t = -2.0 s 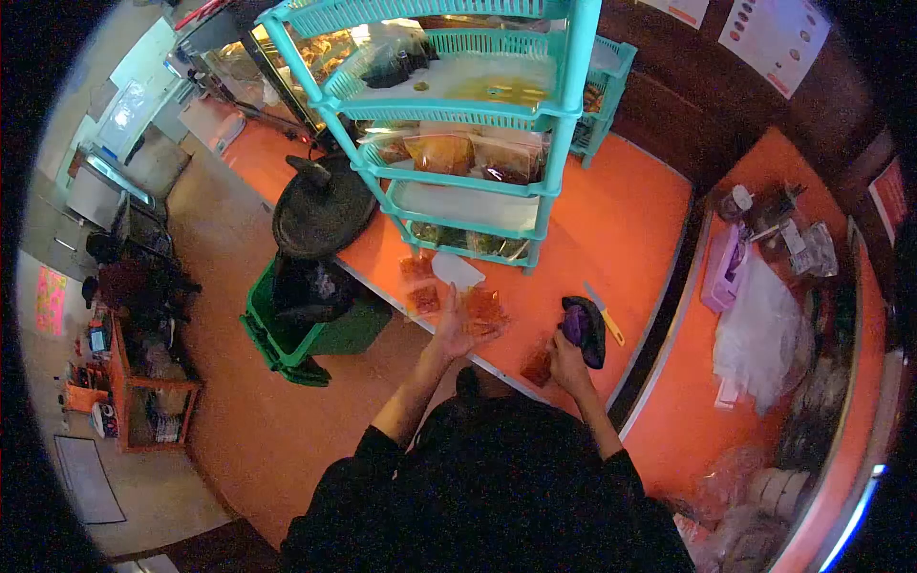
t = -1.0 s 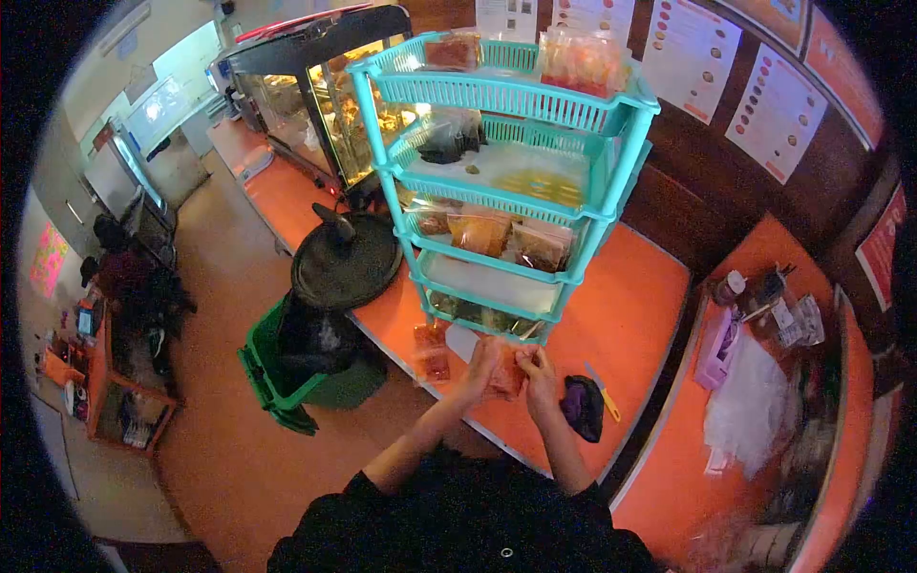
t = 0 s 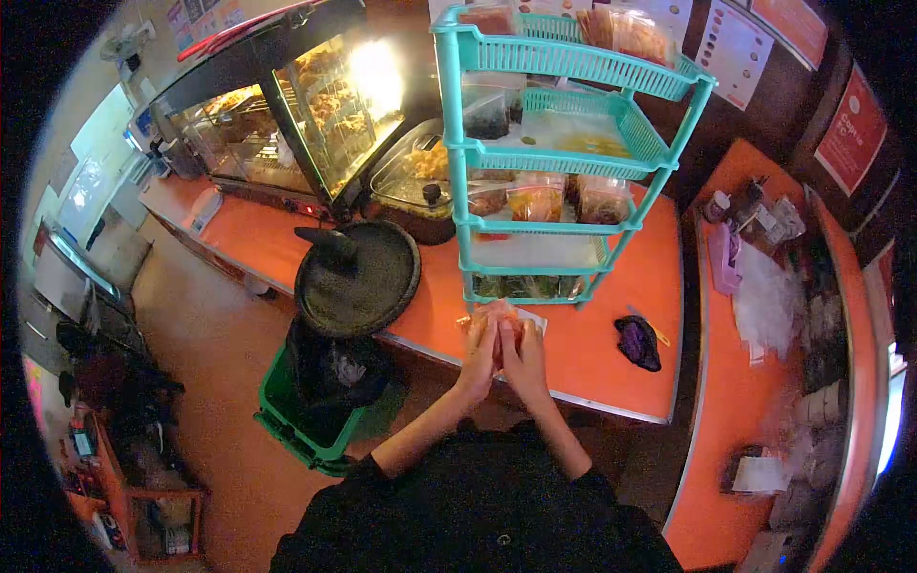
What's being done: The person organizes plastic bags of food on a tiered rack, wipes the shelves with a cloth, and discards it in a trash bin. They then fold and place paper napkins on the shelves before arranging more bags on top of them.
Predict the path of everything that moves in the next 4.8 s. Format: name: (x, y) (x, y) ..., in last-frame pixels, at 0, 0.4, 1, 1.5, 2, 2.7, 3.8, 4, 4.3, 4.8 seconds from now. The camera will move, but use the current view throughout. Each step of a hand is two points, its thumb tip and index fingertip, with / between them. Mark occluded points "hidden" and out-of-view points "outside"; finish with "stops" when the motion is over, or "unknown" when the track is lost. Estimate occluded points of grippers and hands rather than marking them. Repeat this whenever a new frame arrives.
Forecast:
small stack of red sauce packets: (504, 332) (505, 329) (512, 262) (487, 244) stops
strip of red sauce packets: (485, 338) (485, 338) (485, 338) (484, 342) (490, 341) (586, 346) (620, 325) (618, 328) (624, 335) (608, 335)
yellow-handled knife: (655, 331) (655, 331) (655, 331) (655, 331) (655, 331) (665, 313) (630, 335) (622, 335) (613, 340) (605, 344)
left hand: (493, 319)/(506, 307) (494, 321)/(506, 307) (477, 284)/(480, 286) (484, 350)/(451, 325) (493, 344)/(475, 345) (587, 353)/(579, 327) (605, 338)/(635, 311) (610, 350)/(635, 315) (614, 359)/(635, 322) (599, 358)/(621, 321)
right hand: (505, 325)/(515, 326) (521, 317)/(517, 323) (512, 262)/(508, 256) (485, 247)/(508, 219) (646, 330)/(650, 319) (678, 327)/(674, 333) (643, 345)/(649, 352) (632, 351)/(636, 353) (623, 358)/(626, 352) (616, 362)/(620, 356)

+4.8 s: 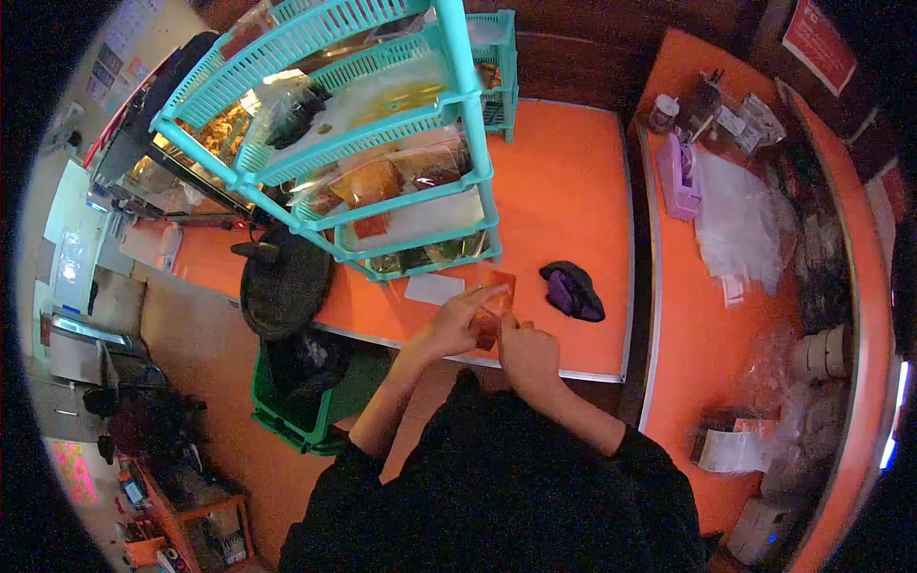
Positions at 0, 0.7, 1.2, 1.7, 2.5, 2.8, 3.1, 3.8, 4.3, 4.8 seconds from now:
strip of red sauce packets: (493, 305) (485, 306) (484, 302) (470, 317) (413, 329) (379, 268) (364, 232) hidden hidden hidden
yellow-handled knife: (493, 315) (497, 317) (507, 320) (523, 304) (535, 316) stops
left hand: (487, 331)/(504, 287) (469, 324)/(493, 287) (456, 311)/(493, 273) (457, 329)/(469, 283) (393, 313)/(375, 268) (380, 282)/(378, 273) (339, 268)/(327, 257) (353, 235)/(336, 216) (272, 268)/(261, 259) outside
right hand: (508, 334)/(514, 327) (514, 341)/(519, 332) (523, 335)/(530, 332) (525, 302)/(535, 290) (419, 314)/(418, 305) (390, 272)/(397, 259) (381, 228)/(384, 217) (349, 228)/(362, 197) (358, 261)/(367, 249) outside

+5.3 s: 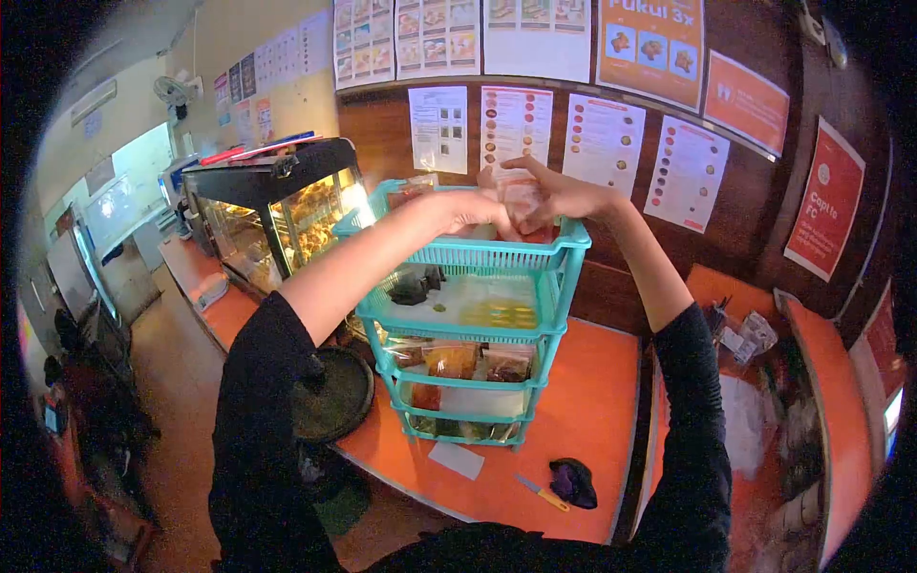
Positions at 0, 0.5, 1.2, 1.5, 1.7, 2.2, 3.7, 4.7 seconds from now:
large bundle of red sauce packets: (521, 205) (514, 201) (500, 154) (477, 135) (460, 133) (448, 226) (485, 402) (488, 401)
left hand: (517, 246)/(532, 233) (514, 231)/(512, 164) (490, 158)/(500, 127) (461, 144)/(468, 123) (442, 141)/(444, 110) (444, 317)/(343, 162) (494, 371)/(505, 375) (485, 364)/(494, 370)
right hand: (526, 233)/(506, 169) (513, 208)/(504, 172) (463, 152)/(447, 140) (438, 128)/(440, 96) (405, 151)/(426, 152) (420, 307)/(475, 158) (486, 375)/(498, 367) (495, 436)/(499, 413)

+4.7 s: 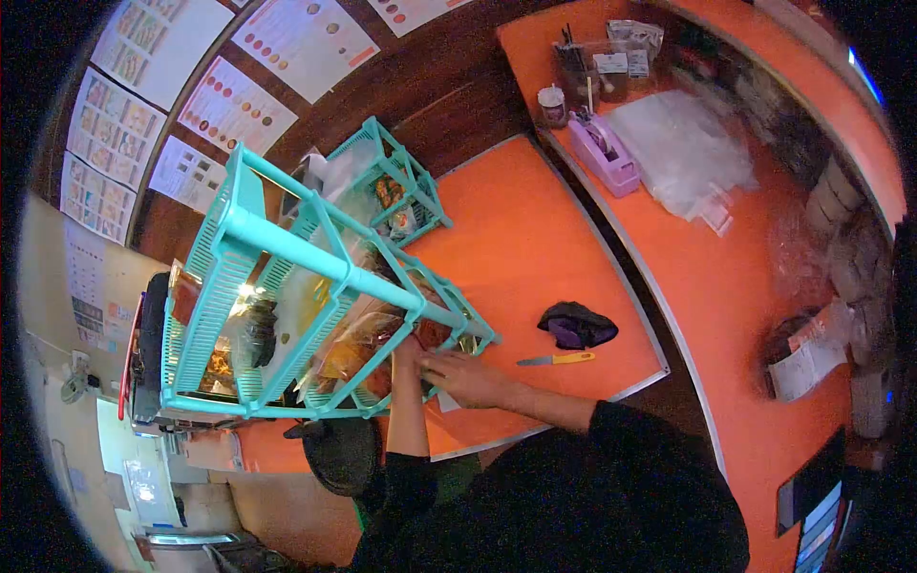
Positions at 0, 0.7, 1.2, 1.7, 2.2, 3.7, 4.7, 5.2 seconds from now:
large bundle of red sauce packets: (427, 334) (412, 304) (412, 305) (406, 302) (424, 291) (440, 314) stops
bundle of black sauce packets: (258, 329) (258, 329) (258, 329) (258, 329) (258, 329) (258, 329) (255, 332) (258, 383)
left hand: (389, 313)/(403, 307) (400, 333)/(415, 334) (412, 336)/(421, 342) (401, 309)/(406, 312) (419, 327)/(415, 323) (434, 350)/(426, 334) (392, 472)/(395, 469) (383, 472)/(384, 468)
right hand: (446, 375)/(427, 355) (435, 310)/(426, 277) (433, 295)/(422, 288) (415, 309)/(405, 281) (432, 317)/(405, 284) (327, 373)/(313, 369) (227, 326)/(212, 308) (233, 387)/(231, 370)

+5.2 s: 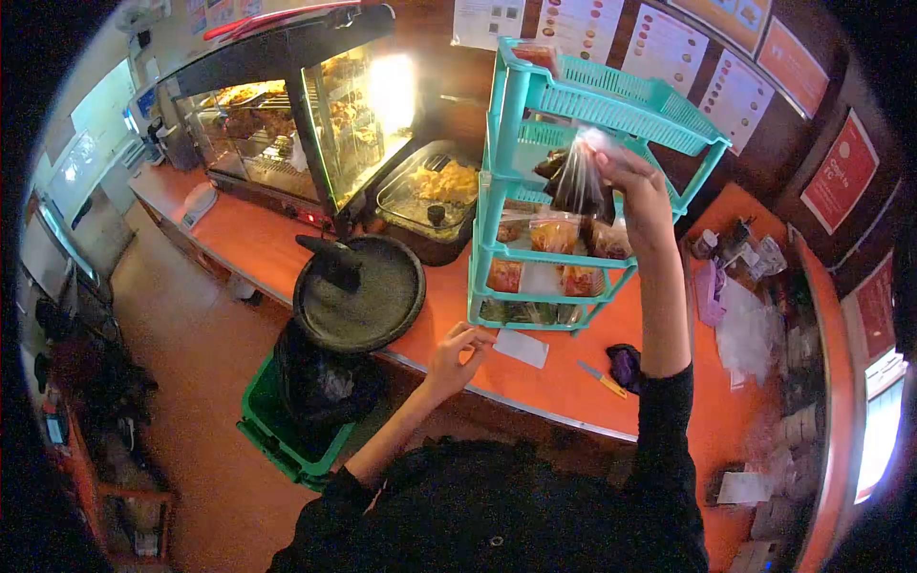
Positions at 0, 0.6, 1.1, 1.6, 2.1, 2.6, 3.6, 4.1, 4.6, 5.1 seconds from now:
bundle of black sauce packets: (576, 179) (620, 354) (621, 319) (557, 288) (534, 280) stops
left hand: (482, 347)/(489, 344) (522, 359)/(529, 357) (531, 365)/(536, 361) (532, 356)/(536, 352) (526, 344)/(532, 336) (533, 279)/(530, 258) (546, 269)/(540, 253) (513, 303)/(504, 279) (440, 322)/(441, 308) (461, 293)/(469, 287)
right hand: (601, 161)/(594, 150) (634, 346)/(632, 338) (634, 311)/(632, 308) (582, 275)/(577, 270) (549, 262)/(554, 255) (570, 269)/(571, 267) (563, 266)/(566, 257) (593, 270)/(595, 253) (519, 212)/(520, 198) (515, 197)/(515, 181)

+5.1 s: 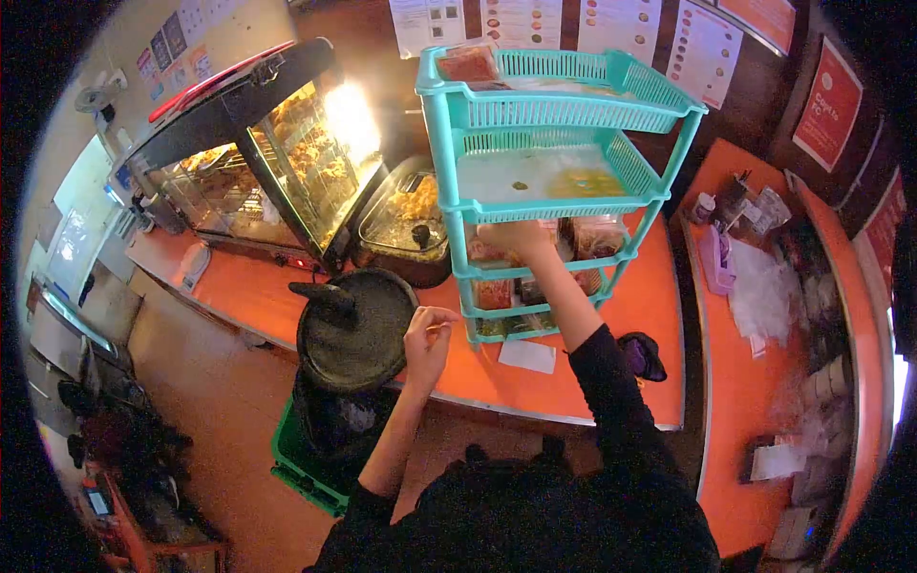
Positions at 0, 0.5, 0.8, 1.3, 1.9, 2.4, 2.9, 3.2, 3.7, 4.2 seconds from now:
bundle of brown sauce packets: (487, 245) (486, 241) (489, 242) (508, 263) (656, 323) (632, 297) (650, 296) (647, 296) stops
bundle of orange sauce packets: (547, 235) (547, 235) (547, 235) (547, 235) (547, 235) (531, 244) (540, 242) (543, 242) (584, 304) (630, 350)
left hand: (445, 326)/(452, 319) (436, 331)/(441, 327) (439, 329)/(445, 325) (476, 295)/(450, 264) (533, 273)/(524, 249) (524, 250)/(501, 229) (532, 235)/(514, 216) (538, 227)/(526, 201) (546, 276)/(550, 268) (619, 341)/(616, 339)
right hand: (483, 215)/(479, 197) (475, 214)/(481, 195) (484, 211)/(489, 201) (535, 265)/(526, 256) (665, 316)/(662, 310) (633, 290)/(630, 284) (653, 274)/(653, 265) (632, 280)/(631, 278) (638, 279)/(637, 274) (643, 352)/(652, 340)

